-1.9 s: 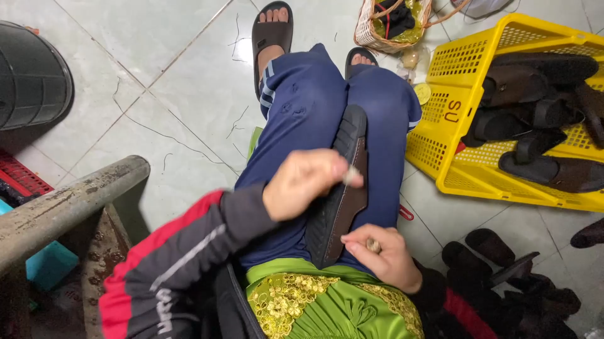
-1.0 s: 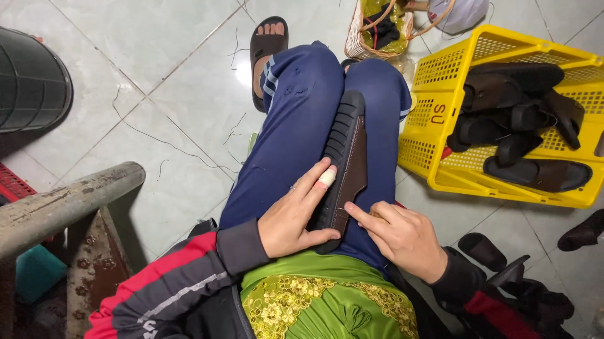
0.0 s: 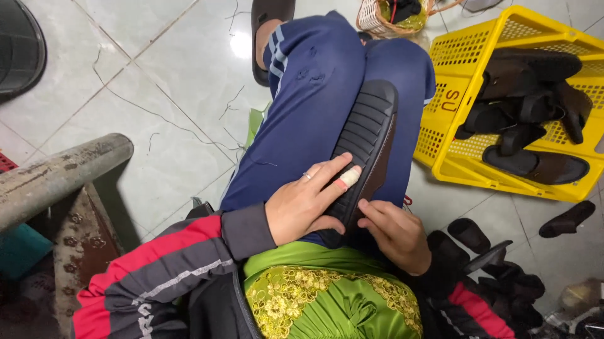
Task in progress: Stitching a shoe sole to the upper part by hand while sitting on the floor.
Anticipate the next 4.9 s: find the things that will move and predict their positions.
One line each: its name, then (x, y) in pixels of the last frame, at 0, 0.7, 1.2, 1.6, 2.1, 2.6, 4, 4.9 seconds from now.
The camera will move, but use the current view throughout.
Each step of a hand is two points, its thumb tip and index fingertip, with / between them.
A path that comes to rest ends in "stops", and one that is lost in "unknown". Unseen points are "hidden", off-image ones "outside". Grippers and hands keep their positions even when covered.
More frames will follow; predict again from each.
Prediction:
brown sandal with black sole: (363, 160) (359, 170) (356, 166) (349, 170) (355, 164) (364, 172) (352, 174) (352, 168)
wooden-handled stitching awl: hidden hidden (362, 208) (413, 219) (374, 225) (381, 227) hidden hidden
thin dark stitching thread: hidden hidden (341, 210) (350, 210) (358, 221) (358, 223) (301, 170) hidden
left hand: (340, 230)/(354, 169) (342, 241)/(342, 187) (336, 208)/(332, 213) (321, 214)/(333, 192) (349, 235)/(354, 227) (358, 240)/(346, 234) (232, 124)/(252, 92) (339, 229)/(343, 173)
right hand: (362, 222)/(361, 204) (356, 224)/(349, 205) (353, 216)/(354, 201) (419, 232)/(393, 199) (376, 231)/(373, 218) (378, 235)/(372, 228) (377, 230)/(367, 205) (349, 213)/(345, 194)

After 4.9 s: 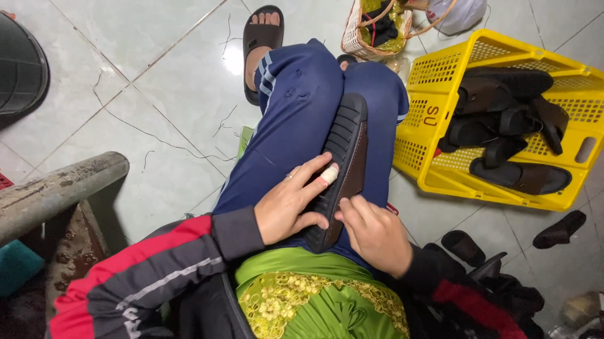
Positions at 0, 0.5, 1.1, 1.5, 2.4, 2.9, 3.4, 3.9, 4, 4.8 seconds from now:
brown sandal with black sole: (342, 171) (340, 170) (350, 169) (350, 188) (349, 170) stops
wooden-handled stitching awl: hidden (356, 209) hidden hidden hidden (370, 220) (365, 215) (363, 223) (365, 222) (369, 223)
thin dark stitching thread: hidden hidden (329, 203) (333, 205) (344, 211) (347, 213) (345, 209) (347, 212) (348, 213) (349, 204)
left hand: (331, 229)/(332, 175) (320, 206)/(301, 204) (323, 212)/(326, 192) (307, 226)/(320, 203) (350, 225)/(339, 226) (342, 222)/(344, 220) (346, 219)/(338, 222) (341, 224)/(327, 219) (334, 218)/(324, 211) (327, 210)/(332, 192)
right hand: (340, 215)/(336, 197) (344, 213)/(350, 202) (362, 220)/(352, 200) (387, 252)/(368, 226) (402, 213)/(394, 210) (371, 226)/(369, 215) (367, 216)/(358, 211) (367, 219)/(358, 216) (367, 222)/(358, 215) (361, 226)/(363, 214)

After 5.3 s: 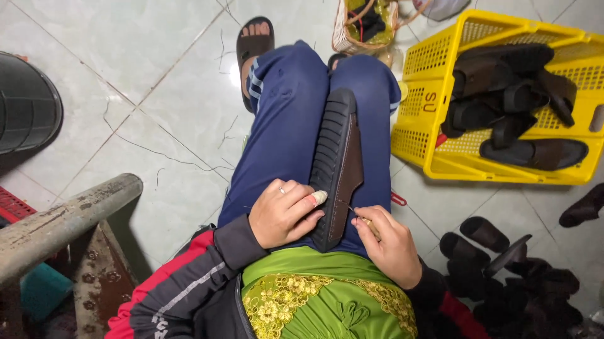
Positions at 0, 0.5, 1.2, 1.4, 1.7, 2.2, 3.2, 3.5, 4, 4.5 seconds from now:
brown sandal with black sole: (336, 169) (338, 171) (337, 170) (336, 167) (337, 171) (337, 170) (329, 174) (332, 187) (331, 176) (337, 178)
wooden-handled stitching awl: (366, 221) (364, 224) (363, 226) (366, 222) (365, 222) (365, 219) (378, 247) (373, 237) (374, 225) (375, 212)
thin dark stitching thread: (343, 204) (343, 207) (343, 207) (342, 204) (344, 206) (347, 204) (333, 225) (336, 196) (308, 183) (269, 161)
left hand: (321, 211)/(323, 195) (321, 214)/(323, 197) (321, 213)/(323, 195) (320, 211)/(321, 195) (322, 213)/(324, 196) (325, 214)/(316, 206) (310, 188)/(330, 192) (327, 124)/(337, 149) (287, 181)/(302, 146) (332, 227)/(329, 169)
right hand: (357, 224)/(358, 213) (356, 227)/(356, 215) (353, 228)/(354, 217) (360, 224)/(357, 210) (358, 224)/(358, 214) (356, 216)/(355, 210) (358, 250)/(350, 240) (352, 240)/(343, 232) (361, 224)/(357, 198) (367, 218)/(346, 200)

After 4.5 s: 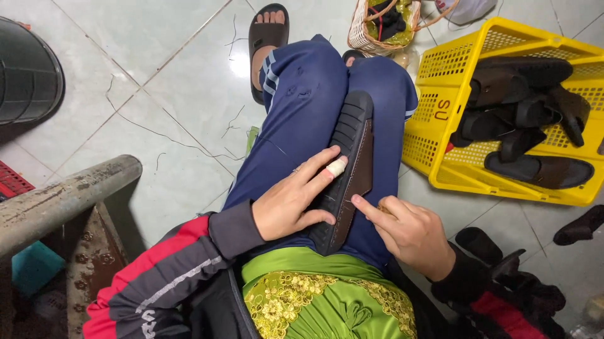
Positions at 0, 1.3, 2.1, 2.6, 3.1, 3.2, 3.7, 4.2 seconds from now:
wooden-handled stitching awl: (382, 210) (360, 205) (394, 225) (390, 220) (387, 216) (379, 229) (381, 226) (382, 205)
thin dark stitching thread: (279, 149) hidden (362, 212) (346, 208) (343, 206) (339, 207) (339, 184) (278, 160)
left hand: (337, 222)/(342, 162) (322, 195)/(329, 192) (336, 226)/(344, 201) (348, 220)/(342, 222) (321, 224)/(318, 223) (320, 216)/(332, 218) (310, 120)/(327, 142) (335, 225)/(341, 155)
right hand: (372, 215)/(353, 196) (352, 215)/(358, 205) (383, 228)/(384, 215) (372, 220)/(365, 212) (371, 223)/(384, 179) (358, 234)/(361, 196) (360, 230)/(356, 213) (369, 212)/(353, 192)

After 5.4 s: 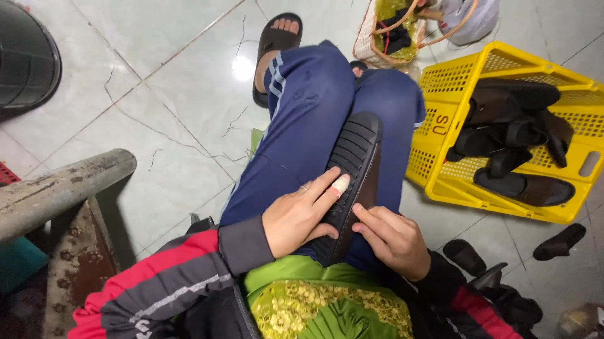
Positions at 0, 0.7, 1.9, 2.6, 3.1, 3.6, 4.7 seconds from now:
wooden-handled stitching awl: hidden hidden (377, 244) (383, 249) (392, 236) (390, 215) (368, 213)
thin dark stitching thread: hidden hidden (349, 216) (351, 225) (357, 195) hidden hidden
left hand: (333, 234)/(343, 179) (330, 222)/(334, 199) (345, 231)/(344, 230) (333, 201)/(350, 210) (317, 123)/(333, 144) (346, 226)/(356, 171) (339, 226)/(351, 168)
right hand: (355, 227)/(356, 208) (366, 229)/(360, 210) (372, 250)/(368, 244) (363, 250)/(356, 240) (375, 242)/(375, 217) (378, 220)/(361, 202) (358, 215)/(361, 200)

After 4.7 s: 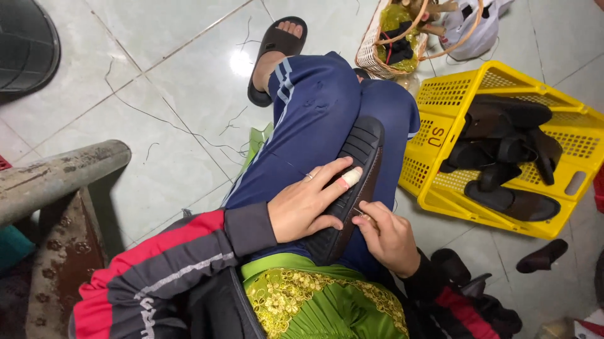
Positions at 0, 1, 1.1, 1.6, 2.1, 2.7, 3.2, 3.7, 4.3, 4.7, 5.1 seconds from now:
wooden-handled stitching awl: (367, 218) hidden hidden (368, 219) (380, 224) (395, 230) (379, 227) (378, 222) (375, 227) (372, 231) (472, 243)
thin dark stitching thread: hidden hidden hidden (356, 210) (363, 213) (372, 216) (345, 206) (347, 201) (344, 203) (340, 204) (350, 204)
left hand: (339, 228)/(355, 171) (333, 237)/(364, 173) (333, 237)/(366, 171) (328, 225)/(346, 221) (334, 211)/(345, 188) (351, 231)/(369, 214) (359, 227)/(358, 226) (360, 216)/(356, 217) (351, 229)/(354, 219) (352, 229)/(352, 221) (339, 218)/(326, 187)
right hand: (357, 219)/(362, 204) (364, 225)/(357, 207) (359, 224)/(358, 205) (356, 220)/(364, 202) (375, 232)/(362, 206) (383, 231)/(388, 220) (378, 231)/(378, 222) (377, 230)/(377, 216) (415, 242)/(413, 230) (378, 241)/(376, 229) (481, 243)/(487, 218)

